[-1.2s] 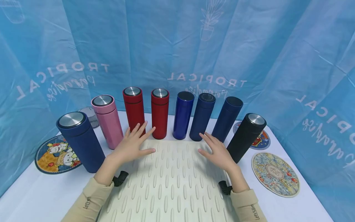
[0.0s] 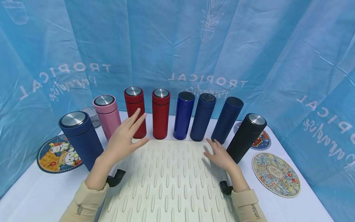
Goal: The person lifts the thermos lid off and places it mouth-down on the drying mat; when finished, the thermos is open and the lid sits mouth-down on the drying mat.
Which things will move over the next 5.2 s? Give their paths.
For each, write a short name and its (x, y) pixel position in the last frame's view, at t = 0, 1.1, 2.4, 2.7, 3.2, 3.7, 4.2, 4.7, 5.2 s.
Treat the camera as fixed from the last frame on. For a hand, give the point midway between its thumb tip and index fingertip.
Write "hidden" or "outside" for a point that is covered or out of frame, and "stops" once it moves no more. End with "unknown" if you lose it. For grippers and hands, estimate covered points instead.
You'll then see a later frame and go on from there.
navy blue thermos body: (88, 148) (88, 148) (88, 149) (88, 149) (89, 147) (99, 137) (118, 133) (135, 130) (143, 130)
navy thermos lid with steel top: (75, 122) (75, 122) (75, 122) (75, 122) (75, 122) (86, 112) (115, 111) (143, 111) (162, 121)
left hand: (144, 127) (77, 112) (81, 135) (83, 135) (85, 136) (97, 126) (118, 123) (138, 122) (151, 127)

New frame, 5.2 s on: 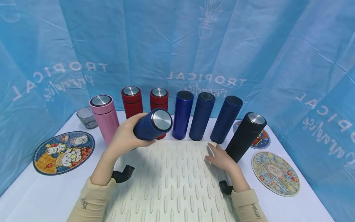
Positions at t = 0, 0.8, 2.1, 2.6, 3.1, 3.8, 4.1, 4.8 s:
navy blue thermos body: (141, 131) (143, 138) (149, 140) stops
navy thermos lid with steel top: (160, 121) (177, 134) (186, 142) (191, 140) stops
left hand: (149, 128) (160, 136) (164, 141) (161, 140) stops
right hand: (203, 149) (192, 126) (180, 134) (185, 132) (187, 133) (185, 136) stops

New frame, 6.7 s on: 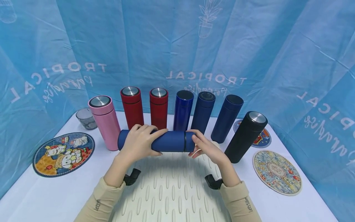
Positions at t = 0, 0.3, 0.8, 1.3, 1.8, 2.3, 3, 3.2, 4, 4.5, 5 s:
right hand: (186, 133) (186, 135) (186, 137) (186, 138) (185, 140) (185, 142) (188, 137) (188, 139) (187, 140) (186, 141) (190, 137)

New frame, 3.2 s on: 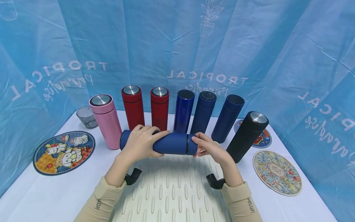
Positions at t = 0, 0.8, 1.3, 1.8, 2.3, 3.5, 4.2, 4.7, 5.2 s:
right hand: (188, 139) (187, 140) (187, 141) (190, 136) (189, 138) (190, 135) (188, 141) (191, 132) (189, 136)

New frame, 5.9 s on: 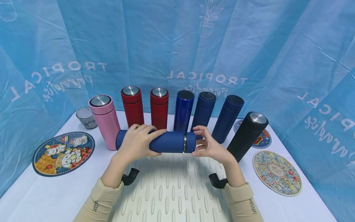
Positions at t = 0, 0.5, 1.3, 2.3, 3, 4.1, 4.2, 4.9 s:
navy blue thermos body: (150, 141) (151, 143) (151, 142) (151, 141) (145, 133) (96, 146) stops
left hand: (160, 142) (162, 144) (160, 143) (160, 141) (144, 134) (94, 138) (93, 138) unknown

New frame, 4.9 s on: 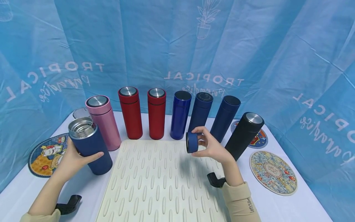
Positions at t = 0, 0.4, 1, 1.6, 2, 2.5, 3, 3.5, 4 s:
navy thermos lid with steel top: (192, 142) (191, 142) (165, 142) (140, 144) (132, 149) (130, 151) (131, 152) stops
right hand: (188, 142) (187, 141) (159, 140) (134, 143) (130, 151) (127, 153) (129, 155) (136, 152) (152, 145)

